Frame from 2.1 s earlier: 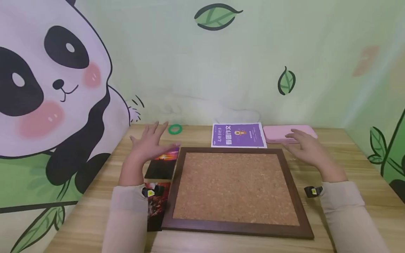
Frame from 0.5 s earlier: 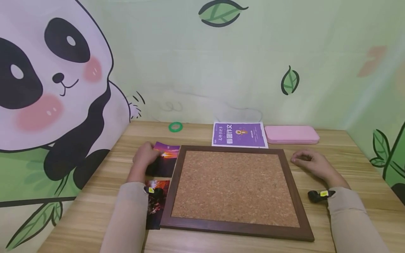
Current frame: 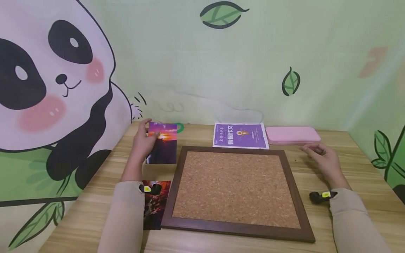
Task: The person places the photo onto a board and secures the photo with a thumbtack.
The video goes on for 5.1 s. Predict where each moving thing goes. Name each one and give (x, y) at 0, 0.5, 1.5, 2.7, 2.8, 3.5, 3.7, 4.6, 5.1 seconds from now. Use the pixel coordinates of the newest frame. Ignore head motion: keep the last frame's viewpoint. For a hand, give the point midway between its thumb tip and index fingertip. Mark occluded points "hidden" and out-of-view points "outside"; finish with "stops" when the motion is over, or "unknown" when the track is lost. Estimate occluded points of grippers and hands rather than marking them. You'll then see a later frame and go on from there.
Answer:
purple sunset photo: (162, 143) (170, 144) (195, 167) (199, 173) stops
small metal thumbtack: (302, 148) (300, 147) (276, 138) (201, 155) stops
left hand: (157, 125) (166, 125) (188, 147) (191, 155) stops
right hand: (294, 147) (293, 148) (271, 137) (198, 153) stops

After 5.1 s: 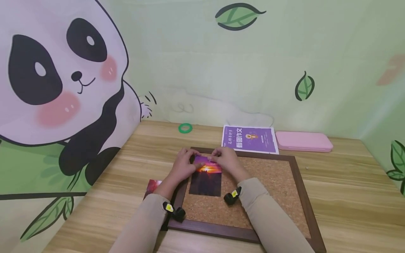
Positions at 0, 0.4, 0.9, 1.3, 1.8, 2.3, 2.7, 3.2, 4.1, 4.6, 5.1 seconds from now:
red autumn forest photo: (153, 187) (153, 187) (153, 187) (153, 187) (153, 187) (153, 187) (153, 187) (157, 205) (166, 171) stops
left hand: (200, 157) (200, 157) (200, 157) (200, 157) (200, 157) (199, 156) (198, 155) (166, 164) (161, 153) stops

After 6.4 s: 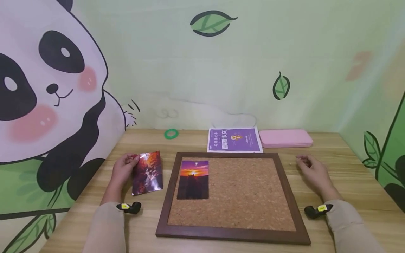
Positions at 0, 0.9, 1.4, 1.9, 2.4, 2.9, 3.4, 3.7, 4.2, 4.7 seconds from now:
red autumn forest photo: (147, 174) (148, 173) (150, 164) (185, 155) (209, 161) (229, 178) (230, 179) stops
small metal thumbtack: (297, 159) (289, 164) (288, 165) (290, 162) (288, 161) (289, 163) stops
left hand: (141, 155) (141, 154) (137, 150) (167, 145) (192, 144) (215, 159) (215, 160) stops
right hand: (288, 155) (280, 160) stops

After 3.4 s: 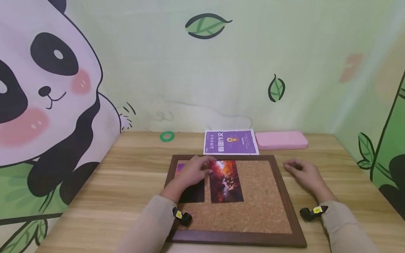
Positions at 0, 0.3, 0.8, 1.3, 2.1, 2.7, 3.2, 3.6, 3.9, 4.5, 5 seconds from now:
small metal thumbtack: (285, 164) (284, 164) (283, 165) (282, 165) (282, 165) (252, 147) (222, 157) (225, 164) stops
right hand: (276, 161) (276, 161) (275, 162) (275, 161) (275, 161) (247, 145) (218, 154) (220, 160) stops

